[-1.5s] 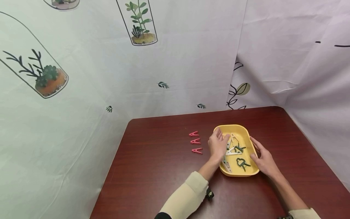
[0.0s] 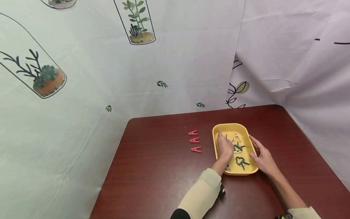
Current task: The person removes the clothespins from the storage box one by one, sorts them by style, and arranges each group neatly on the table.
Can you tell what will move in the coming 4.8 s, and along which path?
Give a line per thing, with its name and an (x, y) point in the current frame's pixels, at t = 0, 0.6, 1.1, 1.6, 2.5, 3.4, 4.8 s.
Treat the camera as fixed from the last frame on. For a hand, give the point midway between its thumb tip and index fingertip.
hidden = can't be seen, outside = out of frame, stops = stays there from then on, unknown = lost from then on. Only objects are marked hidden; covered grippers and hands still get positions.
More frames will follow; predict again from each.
red clothespin: hidden hidden (230, 141) (232, 140) (232, 140) (238, 136) (227, 130)
left hand: (222, 135) (225, 138) (227, 139) (229, 139) (228, 139) (233, 134) (221, 130)

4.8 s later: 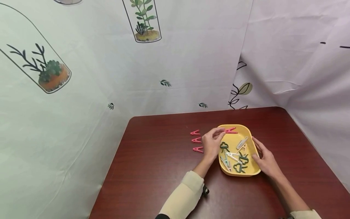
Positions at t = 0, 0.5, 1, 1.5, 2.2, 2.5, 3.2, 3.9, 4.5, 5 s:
red clothespin: (231, 131) (218, 134) (205, 143) (201, 153) (200, 160) stops
left hand: (225, 131) (212, 134) (198, 144) (194, 154) (194, 160) (193, 160) (192, 159) (182, 144) (194, 126) (215, 125)

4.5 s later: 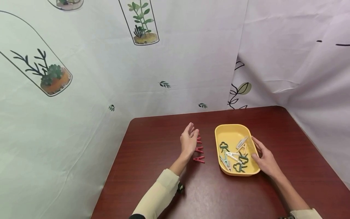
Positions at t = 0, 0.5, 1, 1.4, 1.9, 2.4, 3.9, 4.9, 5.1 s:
left hand: (193, 127) (213, 125) (231, 132) (236, 135) (238, 140) (239, 142) (239, 145) (238, 140) (236, 139)

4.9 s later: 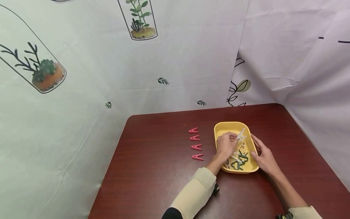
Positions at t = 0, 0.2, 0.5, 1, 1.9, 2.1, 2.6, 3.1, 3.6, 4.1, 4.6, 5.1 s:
grey-white clothespin: (241, 135) (239, 134) (235, 131) (221, 129) (187, 127) (181, 128) (175, 133) (177, 132) stops
left hand: (238, 138) (236, 137) (230, 134) (216, 130) (180, 129) (174, 130) (168, 133) (169, 133) (171, 132) stops

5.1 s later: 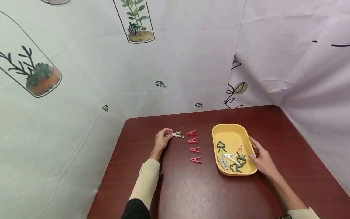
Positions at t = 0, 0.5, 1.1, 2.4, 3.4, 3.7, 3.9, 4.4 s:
left hand: (170, 134) (170, 133) (169, 133) (195, 115) (226, 128) (228, 129) (229, 130) (236, 135)

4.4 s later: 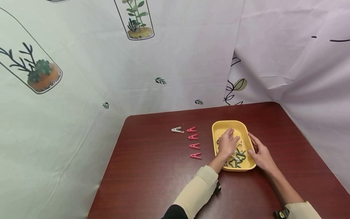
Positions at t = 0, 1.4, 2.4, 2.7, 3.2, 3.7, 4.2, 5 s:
cream clothespin: (240, 145) (242, 144) (244, 145) (244, 144) (242, 141) (241, 137) (236, 129) (199, 119)
left hand: (235, 132) (244, 144) (248, 145) (248, 144) (246, 138) (242, 134) (234, 125) (193, 116)

